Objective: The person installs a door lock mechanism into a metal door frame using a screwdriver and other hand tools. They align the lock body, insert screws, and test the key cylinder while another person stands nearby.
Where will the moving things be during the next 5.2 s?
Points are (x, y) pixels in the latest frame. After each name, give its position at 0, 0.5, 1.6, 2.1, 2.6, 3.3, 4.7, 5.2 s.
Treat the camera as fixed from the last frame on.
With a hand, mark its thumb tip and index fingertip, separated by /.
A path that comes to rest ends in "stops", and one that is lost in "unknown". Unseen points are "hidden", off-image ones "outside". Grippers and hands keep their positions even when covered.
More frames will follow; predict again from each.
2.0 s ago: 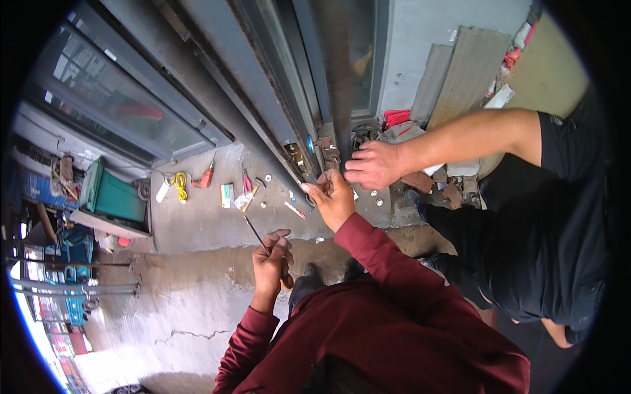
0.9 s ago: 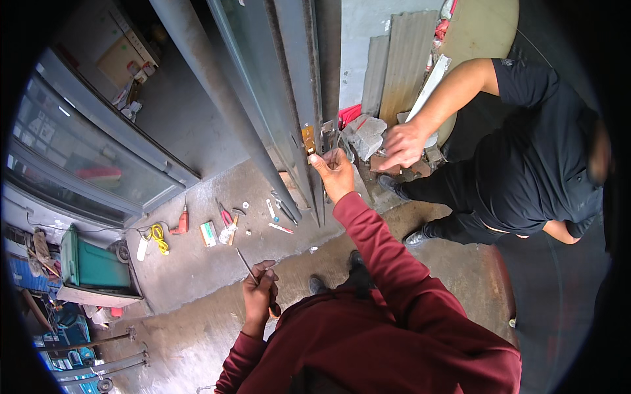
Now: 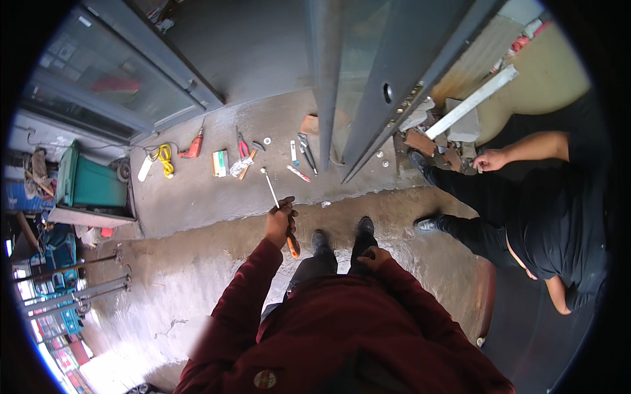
screwdriver with orange and black handle: (281, 214) (276, 244) (269, 249) (211, 229) (213, 178) (217, 164) (222, 164) (300, 228)
small clear plastic hardware bag: hidden hidden hidden hidden hidden hidden (244, 202) (326, 266)
silver strike plate with rectangular slot: hidden hidden hidden hidden hidden hidden (244, 199) (328, 265)
left hand: (290, 206)/(293, 199) (286, 246)/(288, 248) (272, 250)/(271, 245) (213, 226)/(214, 228) (214, 173)/(213, 173) (218, 165)/(217, 165) (240, 172)/(243, 173) (322, 243)/(332, 239)
right hand: (357, 260)/(365, 256) (365, 258)/(372, 257) (376, 233)/(379, 232) (318, 246)/(328, 246) (316, 256)/(321, 262) (304, 240)/(308, 249) (258, 210)/(244, 213) (335, 279)/(319, 278)

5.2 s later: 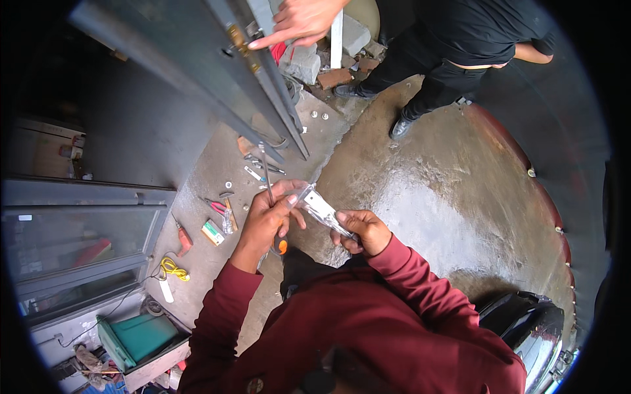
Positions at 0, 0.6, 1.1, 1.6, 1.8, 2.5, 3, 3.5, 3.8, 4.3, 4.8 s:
screwdriver with orange and black handle: (271, 200) (323, 219) (315, 261) (332, 261) (347, 259) (340, 263) (328, 275) (328, 272) (315, 282) (295, 275) (308, 266)
small clear plastic hardware bag: (321, 210) (362, 233) (350, 254) (364, 250) (371, 256) (367, 258) (363, 260) (365, 259) (354, 265) (345, 257) (352, 257)
silver strike plate with rectangular slot: (321, 207) (363, 231) (351, 252) hidden hidden hidden hidden hidden hidden (346, 252) (351, 254)
left hand: (296, 193)/(305, 186) (341, 227)/(343, 227) (343, 260)/(341, 265) (359, 252)/(355, 257) (368, 255)/(363, 258) (364, 253)/(364, 257) (351, 261)/(353, 263) (352, 261)/(342, 253) (343, 268)/(336, 260) (315, 258)/(312, 255) (324, 260)/(325, 257)
right hand: (339, 213)/(327, 226) (379, 234)/(379, 246) (359, 249)/(359, 239) (364, 250)/(360, 252) (371, 253)/(367, 255) (370, 252)/(367, 252) (372, 251)/(369, 254) (373, 249)/(373, 250) (371, 259)/(354, 248) (370, 252)/(366, 260) (371, 248)/(371, 257)

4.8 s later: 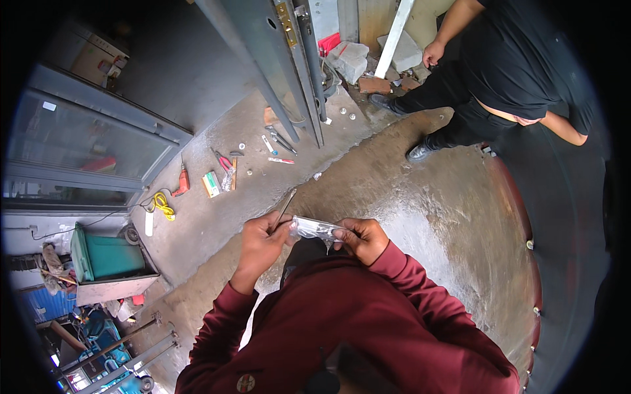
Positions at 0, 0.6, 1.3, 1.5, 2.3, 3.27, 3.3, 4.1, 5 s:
screwdriver with orange and black handle: (275, 225) (286, 228) (286, 242) (284, 240) (278, 238) (216, 224) (217, 225) (192, 229) (166, 233)
small clear plastic hardware bag: (317, 231) (321, 237) (318, 254) (320, 254) (323, 243) (330, 207) (331, 207) (277, 199) (196, 184)
silver strike plate with rectangular slot: (317, 229) (323, 233) (322, 249) (323, 249) (321, 237) (261, 205) (262, 205) (230, 213) (188, 224)
left hand: (291, 224)/(294, 223) (300, 227)/(300, 226) (298, 243)/(302, 243) (295, 242)/(301, 244) (296, 235)/(298, 239) (226, 205)/(231, 209) (226, 205)/(231, 209) (199, 213)/(205, 216) (171, 224)/(175, 226)
right hand: (338, 231)/(335, 239) (342, 238)/(339, 245) (341, 248)/(343, 254) (343, 247)/(340, 252) (340, 242)/(340, 249) (358, 225)/(336, 218) (360, 223)/(336, 216) (304, 216)/(286, 208) (213, 202)/(208, 190)

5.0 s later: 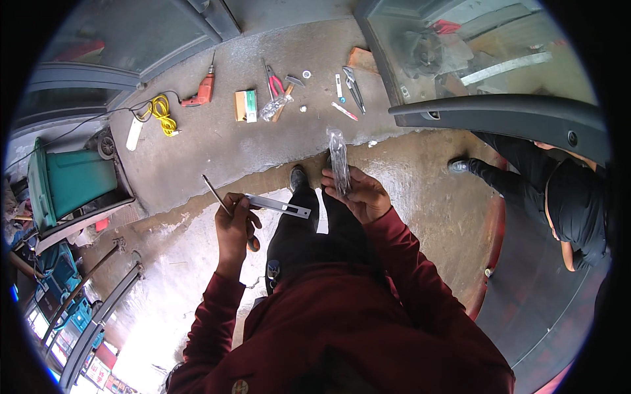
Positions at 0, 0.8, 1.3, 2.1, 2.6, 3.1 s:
screwdriver with orange and black handle: (231, 214) (256, 173) (278, 126) (303, 152) (361, 199) (468, 232)
small clear plastic hardware bag: (339, 164) (336, 129) (319, 108) (314, 101) stops
silver strike plate with rectangular slot: (278, 206) (293, 171) (290, 127) (300, 121) stops
left hand: (245, 200)/(250, 203) (268, 164)/(270, 165) (281, 123)/(280, 121) (301, 140)/(309, 142) (333, 140)/(340, 148) (479, 182)/(477, 180)
right hand: (352, 197)/(335, 168) (341, 147)/(336, 144) (323, 118)/(321, 118) (312, 168)/(308, 175) (363, 222)/(366, 219) (462, 247)/(458, 240)

